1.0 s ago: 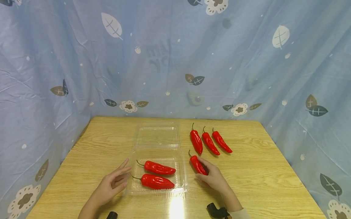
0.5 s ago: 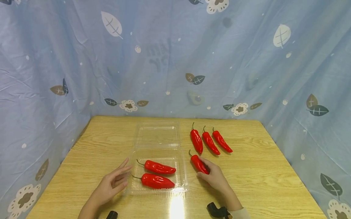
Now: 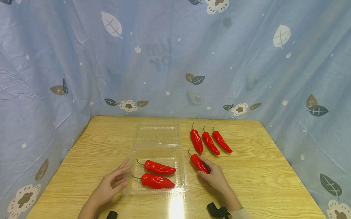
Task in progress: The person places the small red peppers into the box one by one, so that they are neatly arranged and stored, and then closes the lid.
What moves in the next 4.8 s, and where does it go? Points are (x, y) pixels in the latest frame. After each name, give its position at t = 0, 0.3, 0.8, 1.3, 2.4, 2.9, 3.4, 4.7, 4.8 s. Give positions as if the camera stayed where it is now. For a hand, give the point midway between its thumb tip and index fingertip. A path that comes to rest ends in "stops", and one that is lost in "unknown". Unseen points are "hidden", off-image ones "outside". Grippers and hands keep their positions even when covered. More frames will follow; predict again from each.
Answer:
small red pepper: (199, 164) (198, 163) (198, 161) (196, 159) (185, 151) (178, 148) (170, 149) (160, 156) (160, 156)
right hand: (199, 165) (199, 165) (199, 163) (197, 161) (186, 153) (179, 151) (171, 151) (160, 158) (160, 158)

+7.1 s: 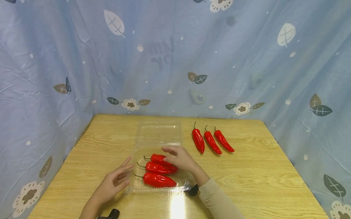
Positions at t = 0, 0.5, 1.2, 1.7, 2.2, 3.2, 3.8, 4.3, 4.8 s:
right hand: (163, 155) (167, 151) (188, 140) (208, 137) (222, 135) (227, 137) (225, 140) (225, 140) (229, 140)

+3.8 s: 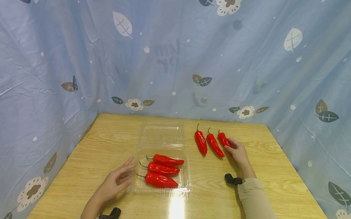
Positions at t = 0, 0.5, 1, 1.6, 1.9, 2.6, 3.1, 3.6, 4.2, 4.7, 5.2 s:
small red pepper: (225, 142) (226, 143) (227, 141) (226, 139) (222, 137) (212, 139) (202, 141) (193, 145) (183, 153) (174, 162) (167, 169)
right hand: (228, 142) (228, 143) (232, 142) (229, 140) (226, 138) (216, 140) (207, 143) (198, 148) (188, 156) (178, 164) (170, 171)

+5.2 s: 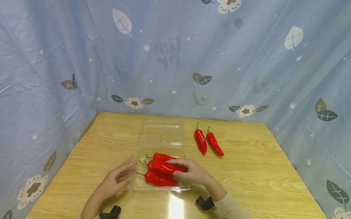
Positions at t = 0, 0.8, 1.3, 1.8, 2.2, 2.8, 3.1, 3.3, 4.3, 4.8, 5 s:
small red pepper: (167, 168) (162, 174) (162, 176) stops
right hand: (170, 170) (165, 176) (164, 178) (164, 179) (164, 177) (165, 174) (166, 171) (166, 169) (198, 144) (214, 139) (216, 138)

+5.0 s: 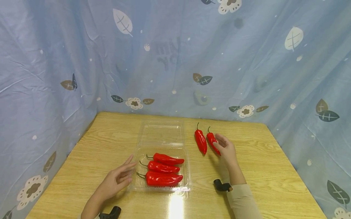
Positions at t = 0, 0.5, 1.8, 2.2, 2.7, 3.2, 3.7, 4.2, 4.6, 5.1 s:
small red pepper: (213, 143) (213, 143) (214, 142) (214, 142) (214, 142) (215, 143) (216, 142) (212, 140) (207, 138) (197, 141)
right hand: (216, 139) (219, 139) (216, 142) (216, 142) (217, 142) (218, 142) (219, 142) (216, 139) (210, 138) (200, 141)

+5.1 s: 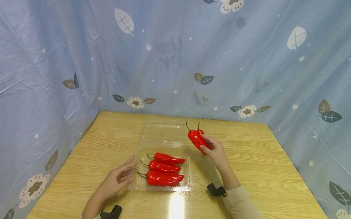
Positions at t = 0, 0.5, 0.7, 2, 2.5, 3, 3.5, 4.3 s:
small red pepper: (198, 141) (188, 147) (184, 149) (169, 163) (165, 166) stops
right hand: (201, 141) (191, 146) (186, 149) (169, 162) (167, 165) (167, 166) (167, 165) (168, 162)

